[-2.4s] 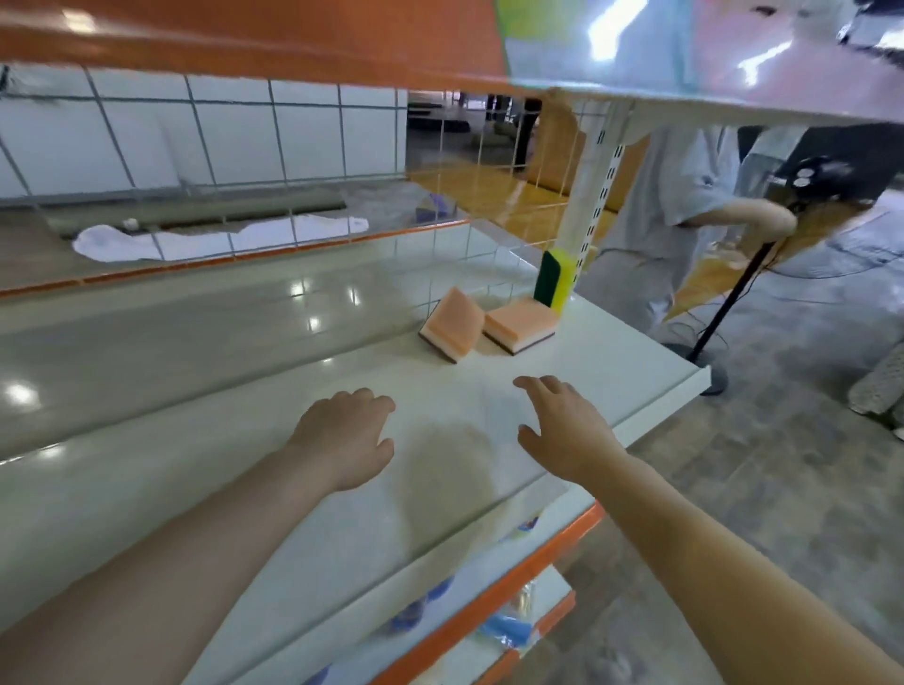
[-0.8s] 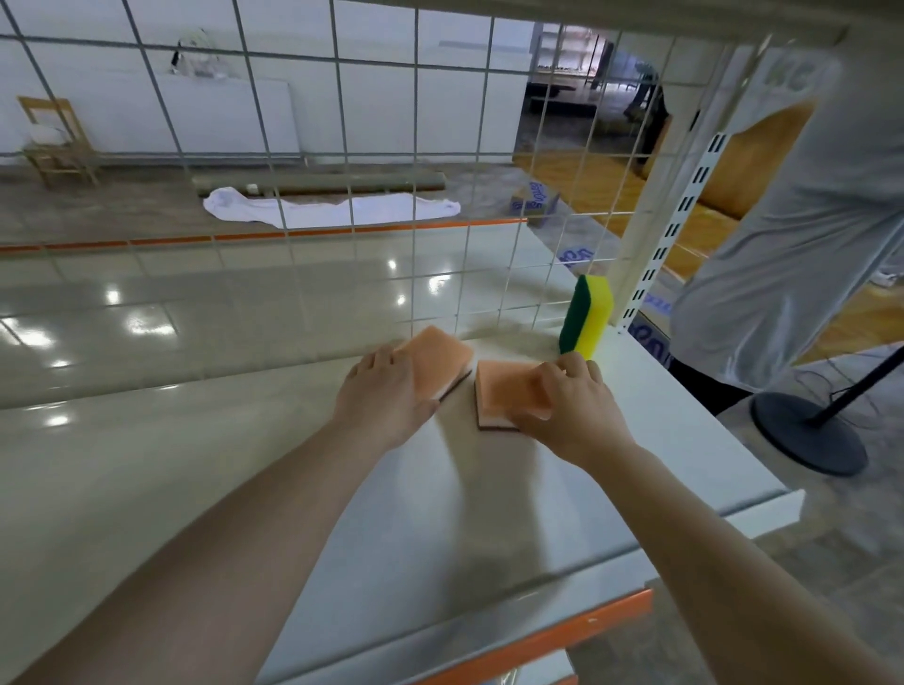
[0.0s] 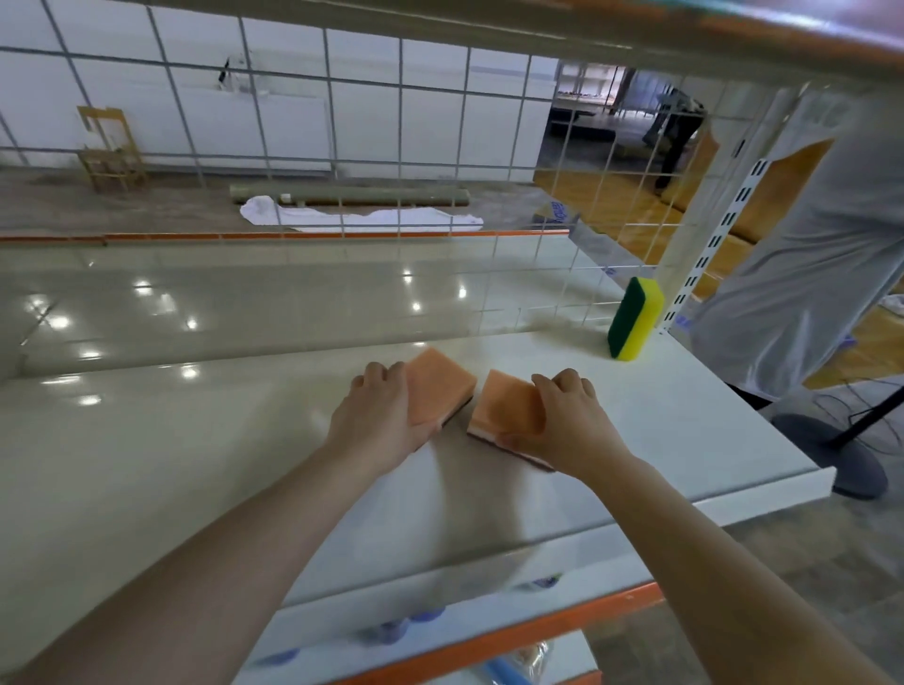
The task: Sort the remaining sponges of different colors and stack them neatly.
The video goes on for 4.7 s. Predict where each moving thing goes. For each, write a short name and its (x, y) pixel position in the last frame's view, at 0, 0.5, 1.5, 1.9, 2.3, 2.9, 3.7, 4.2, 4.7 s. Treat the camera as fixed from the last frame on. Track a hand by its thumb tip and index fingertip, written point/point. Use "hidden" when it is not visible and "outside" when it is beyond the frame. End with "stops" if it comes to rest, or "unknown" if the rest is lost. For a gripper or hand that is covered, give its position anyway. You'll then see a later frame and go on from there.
orange sponge: (434, 388) (258, 473) outside outside hidden hidden hidden hidden hidden
orange sponge: (511, 414) (392, 471) (194, 661) outside outside hidden hidden hidden hidden
left hand: (441, 416)/(403, 363) (299, 503)/(257, 443) outside outside outside unknown
right hand: (490, 435)/(529, 377) (356, 505)/(415, 426) outside/(221, 576) outside outside unknown

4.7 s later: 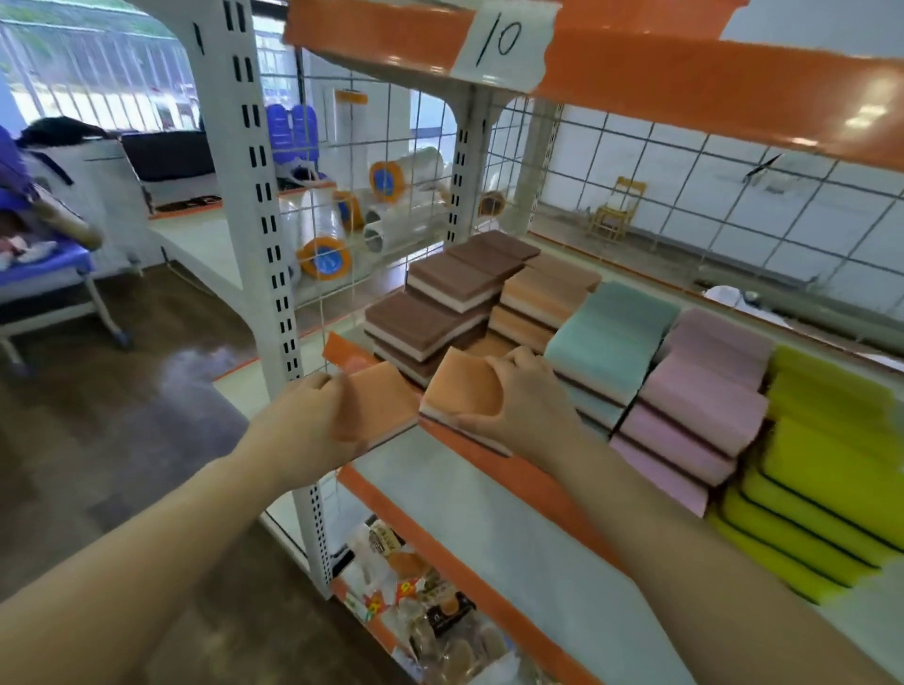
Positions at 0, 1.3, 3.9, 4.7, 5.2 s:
orange sponge: (374, 404) (388, 397) hidden hidden (493, 398)
orange sponge: (463, 391) (492, 344) (506, 341) stops
left hand: (376, 436)/(353, 367) (377, 420)/(371, 372) unknown
right hand: (442, 413)/(484, 353) (474, 355)/(500, 333) (538, 422)/(541, 382) (531, 451)/(547, 416) (528, 451)/(544, 420)

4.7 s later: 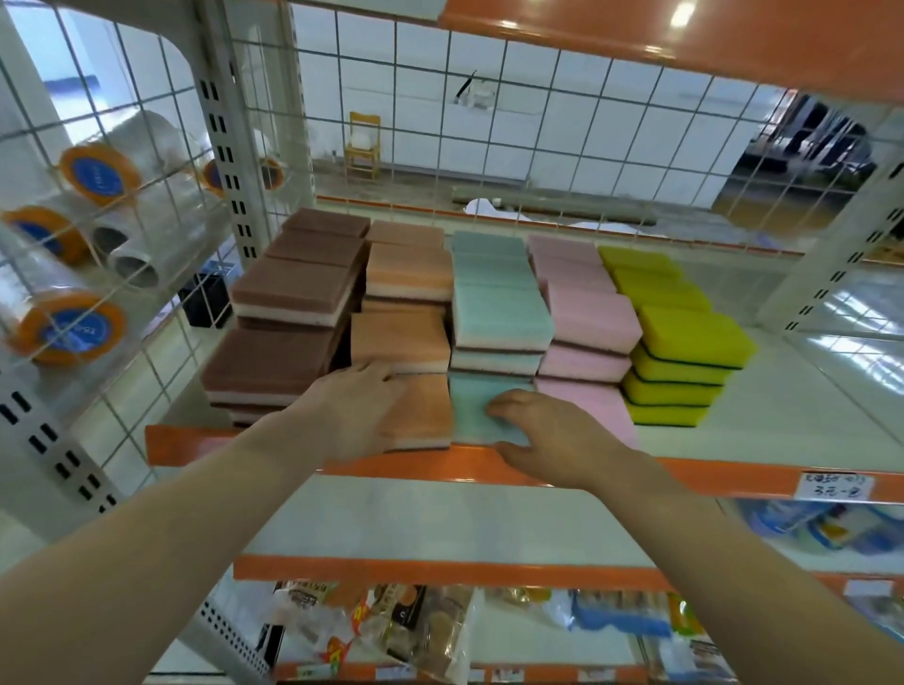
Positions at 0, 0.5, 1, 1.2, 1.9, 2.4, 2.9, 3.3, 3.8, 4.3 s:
orange sponge: hidden (404, 399) (401, 403) (401, 403) (380, 399) (380, 399) hidden hidden hidden hidden
right hand: (488, 438)/(478, 393) (486, 440)/(478, 399) (477, 444)/(470, 394) (477, 444)/(469, 392) (614, 450)/(602, 402) (836, 489)/(811, 446) outside outside outside outside

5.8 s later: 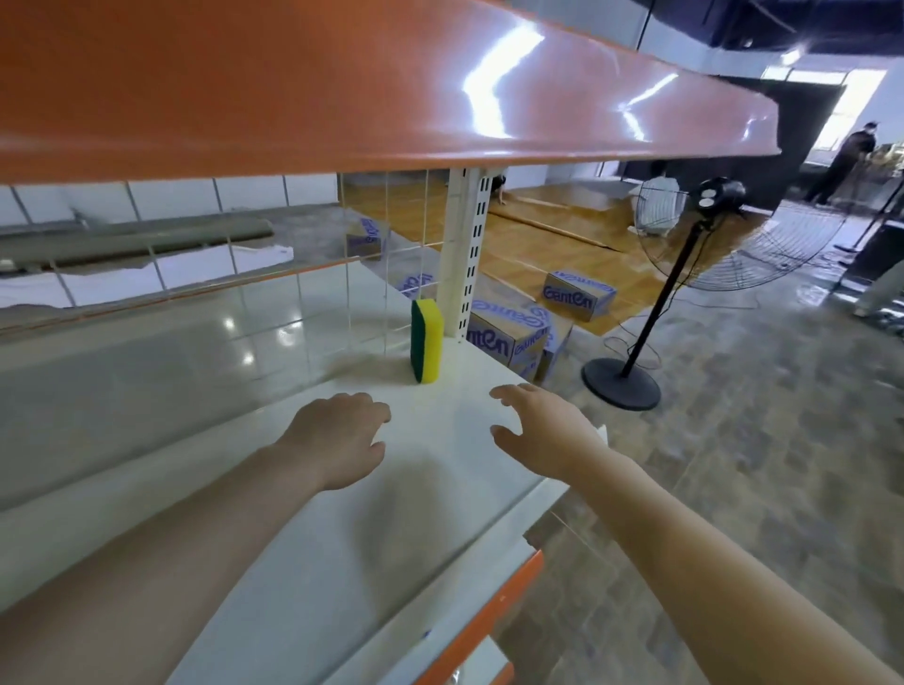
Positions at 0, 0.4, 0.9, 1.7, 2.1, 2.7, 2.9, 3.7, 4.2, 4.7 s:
yellow and green sponge: (427, 340) (427, 340) (427, 340) (419, 348) (365, 381) (182, 540) (73, 639) hidden hidden hidden
left hand: (390, 426)/(396, 397) (384, 409)/(385, 379) (369, 412)/(358, 385) (348, 423)/(333, 394) (293, 469)/(271, 442) outside outside unknown
right hand: (487, 418)/(487, 378) (460, 371)/(453, 330) (440, 348)/(430, 293) (412, 354)/(402, 296) (362, 405)/(334, 336) (168, 604)/(92, 504) outside unknown

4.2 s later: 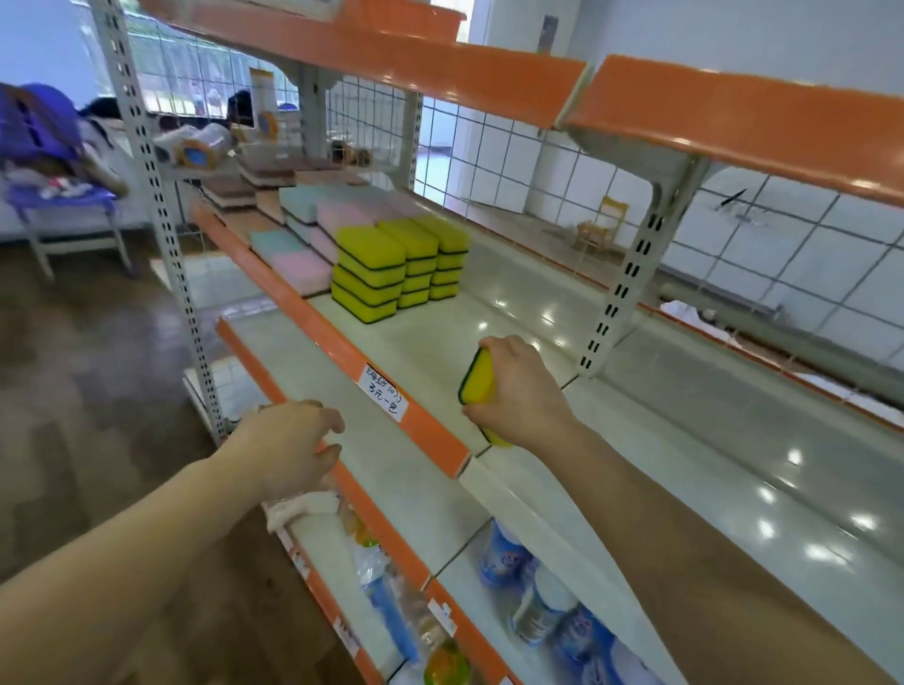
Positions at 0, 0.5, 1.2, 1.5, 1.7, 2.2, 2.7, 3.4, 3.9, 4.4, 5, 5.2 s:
yellow and green sponge: (482, 391) (439, 355) (402, 347) (403, 346) (406, 347) (393, 341) (370, 330) (371, 329) (370, 330) (366, 326) (357, 318) (357, 319)
left hand: (344, 433)/(352, 411) (326, 356)/(333, 339) (303, 319)/(317, 311) (314, 314)/(326, 309) (318, 318)/(334, 314) (311, 318)/(330, 307) (309, 293)/(324, 270) (314, 309)/(345, 278) (334, 302)/(364, 269) (339, 293)/(365, 261) (325, 288)/(353, 261) (336, 298)/(367, 265)
right hand: (463, 402)/(476, 335) (410, 352)/(427, 302) (370, 326)/(398, 301) (398, 324)/(416, 317) (414, 332)/(427, 334) (396, 341)/(410, 335) (370, 336)/(386, 326) (367, 331)/(389, 329) (369, 331)/(384, 330) (361, 332)/(374, 329) (347, 324)/(362, 321) (344, 325)/(363, 321)

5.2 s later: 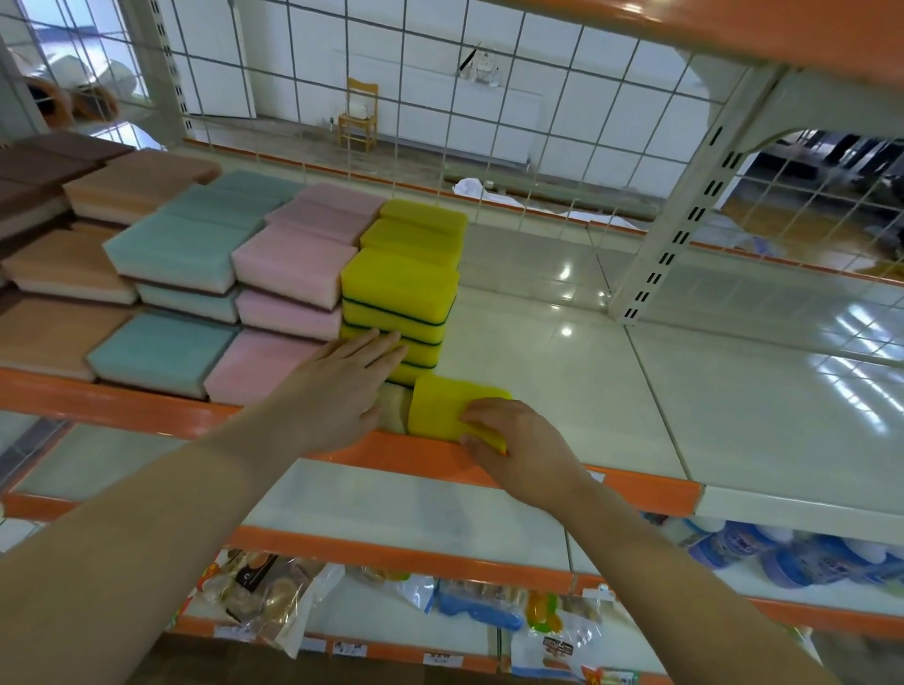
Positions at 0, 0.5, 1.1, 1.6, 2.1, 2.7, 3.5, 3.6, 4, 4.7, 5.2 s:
yellow and green sponge: (456, 411) (437, 406) (400, 399) (382, 392) (376, 386) (363, 385) (374, 388) stops
left hand: (394, 396)/(412, 326) (381, 386)/(405, 326) (290, 414)/(278, 391) (309, 393)/(310, 361) (316, 399)/(313, 361) (242, 383)/(254, 373) (190, 298)/(202, 247) (200, 297)/(210, 242) (225, 273)/(208, 232) (211, 301)/(199, 226) (223, 295)/(211, 229)
right hand: (458, 432)/(456, 406) (439, 429)/(435, 400) (400, 421)/(397, 400) (377, 419)/(375, 391) (369, 409)/(368, 380) (351, 364)/(352, 359) (275, 285)/(302, 249) (274, 283)/(304, 241) (271, 274)/(311, 239) (289, 331)/(303, 256) (295, 337)/(303, 260)

